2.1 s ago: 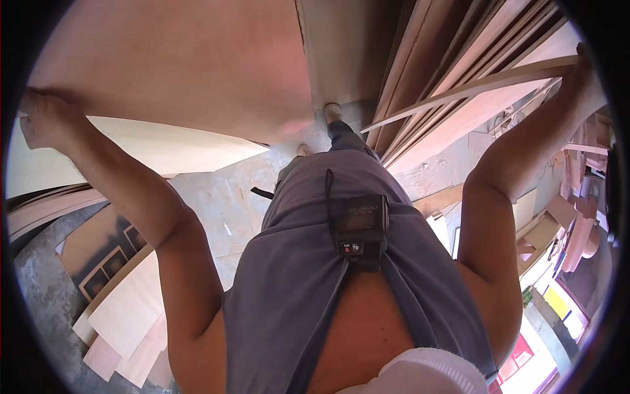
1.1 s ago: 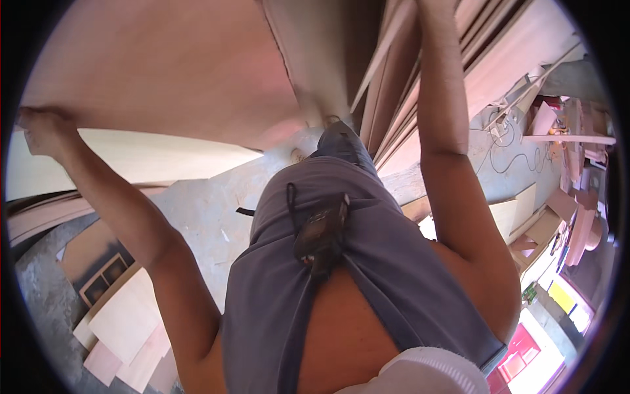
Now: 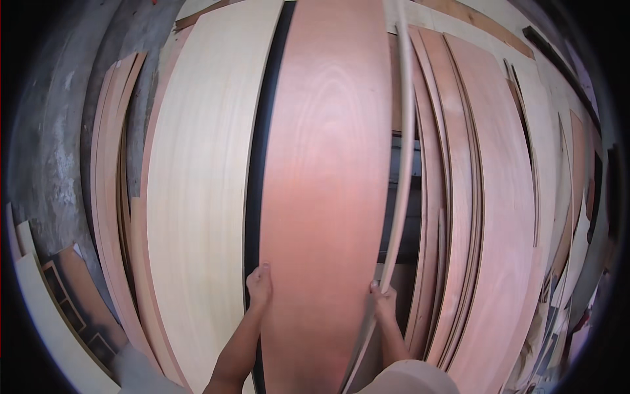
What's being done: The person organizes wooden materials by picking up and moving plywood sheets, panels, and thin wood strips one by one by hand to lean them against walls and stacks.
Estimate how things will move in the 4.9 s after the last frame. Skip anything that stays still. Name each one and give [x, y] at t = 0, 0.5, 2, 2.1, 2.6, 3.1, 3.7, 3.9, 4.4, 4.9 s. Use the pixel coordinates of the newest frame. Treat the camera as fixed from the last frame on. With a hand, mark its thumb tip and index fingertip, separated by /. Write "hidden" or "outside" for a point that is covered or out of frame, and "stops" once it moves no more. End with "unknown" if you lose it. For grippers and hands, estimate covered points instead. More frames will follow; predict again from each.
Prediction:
reddish plywood sheet: [323, 197] [343, 204] [346, 212] [339, 208] [330, 227] [327, 316] [324, 349] stops
long thin wood strip: [400, 217] [428, 201] [397, 221] [393, 223] [387, 231] [395, 273] [405, 338] [397, 344] [392, 356] [403, 361]
left hand: [265, 262]/[269, 273] [291, 235]/[291, 251] [299, 255]/[295, 269] [294, 250]/[288, 265] [288, 250]/[282, 263] [290, 272]/[276, 275] outside outside outside outside
right hand: [373, 282]/[371, 286] [402, 243]/[410, 243] [391, 264]/[393, 263] [387, 259]/[389, 259] [379, 261]/[381, 262] [384, 256]/[385, 259] [406, 304]/[406, 308] [400, 311]/[398, 317] [394, 325]/[391, 332] [409, 330]/[406, 338]

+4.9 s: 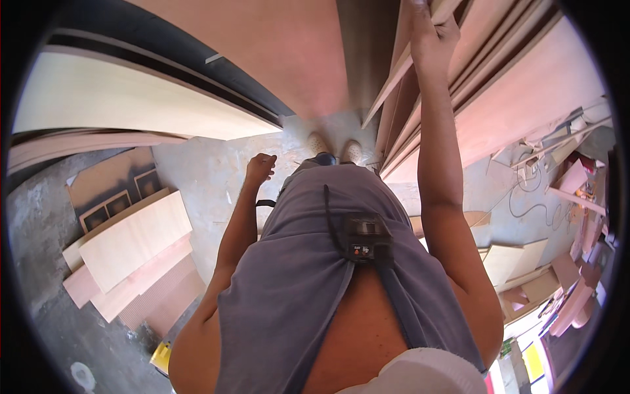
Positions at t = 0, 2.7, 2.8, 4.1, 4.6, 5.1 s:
long thin wood strip: [411, 51] [372, 253] [373, 255] [384, 315] [414, 300] [370, 331]
right hand: outside/[416, 10] [349, 246]/[348, 243] [353, 246]/[352, 243] [328, 325]/[328, 324] [339, 232]/[342, 236] [335, 269]/[334, 275]

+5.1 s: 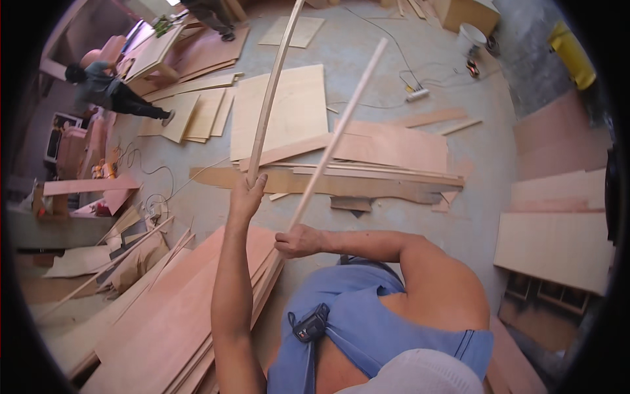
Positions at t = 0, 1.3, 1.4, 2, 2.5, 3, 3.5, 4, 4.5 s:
long thin wood strip: [264, 123] [267, 250] [266, 248] [338, 209] [338, 172] hidden hidden hidden hidden
pale pink plywood sheet: [167, 320] [167, 320] [167, 320] [167, 320] [167, 320] [167, 320] [167, 320] [167, 320] [120, 393]
left hand: [269, 178]/[260, 185] [325, 241]/[328, 235] [323, 241]/[326, 233] [325, 223]/[318, 210] [306, 298]/[305, 300] [244, 351]/[245, 352] [171, 386]/outside [157, 368]/[167, 393] [155, 372]/[166, 393]
right hand: [285, 252]/[287, 246] [362, 231]/[349, 204] [360, 235]/[348, 211] [377, 217]/[376, 209] [370, 172]/[373, 158] [296, 227]/[295, 220] [189, 301]/[186, 294] [148, 334]/[149, 324] [141, 329]/[146, 322]

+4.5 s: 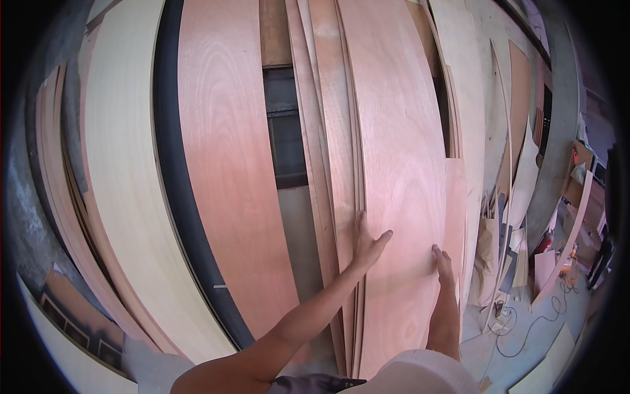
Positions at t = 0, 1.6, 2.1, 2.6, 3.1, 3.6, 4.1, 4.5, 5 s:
pale pink plywood sheet: [399, 172] [331, 316] [229, 300] [185, 279] [221, 192] [230, 152] [222, 158] [216, 193] [234, 250]
left hand: [388, 233]/[364, 212] [295, 266]/[296, 238] unknown
right hand: [436, 246]/[437, 252] [479, 289]/[481, 272] [322, 261]/[331, 249] [300, 233]/[305, 230] [286, 222]/[296, 229] [275, 211]/[288, 207] [271, 215]/[275, 215] [272, 206]/[277, 205] [258, 207]/[276, 204]

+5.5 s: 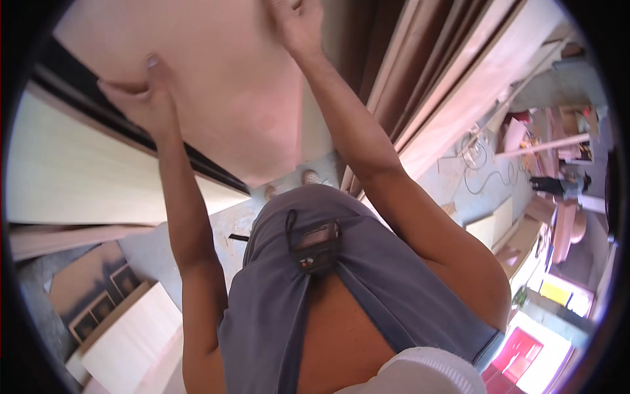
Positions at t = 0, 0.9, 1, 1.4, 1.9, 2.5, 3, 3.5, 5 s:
pale pink plywood sheet: [202, 64] [218, 124] [219, 121] [210, 115] [174, 49] hidden hidden hidden hidden
wide pink plywood sheet: [477, 84] [477, 84] [477, 84] [477, 84] [477, 84] [477, 84] [528, 4] [516, 8] hidden
left hand: [154, 55]/[111, 73] [226, 151]/[219, 150] [230, 150]/[221, 151] [231, 151]/[216, 155] [228, 150]/[217, 159] [420, 63]/[395, 36] [437, 62]/[413, 37] [428, 56]/[414, 39] unknown
right hand: outside [290, 36]/[298, 41] [294, 37]/[303, 42] [291, 41]/[300, 45] [270, 63]/[293, 49] [499, 85]/[496, 83] [480, 63]/[480, 61] [477, 61]/[479, 67] unknown

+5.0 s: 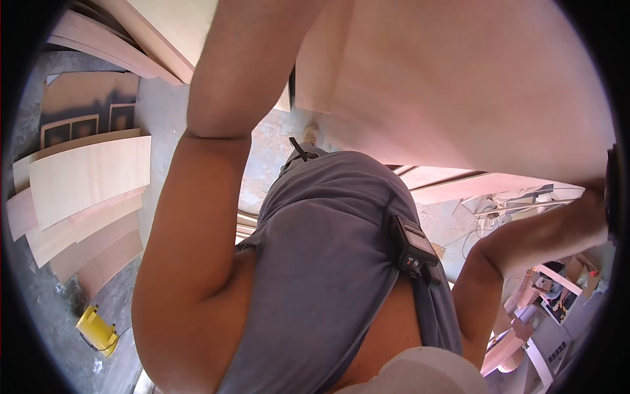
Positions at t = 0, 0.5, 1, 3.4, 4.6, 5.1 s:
wide pink plywood sheet: hidden [408, 41] outside [426, 3] stops
short pink plywood panel: [482, 185] [482, 185] [482, 185] [482, 185] [523, 155] [530, 140]

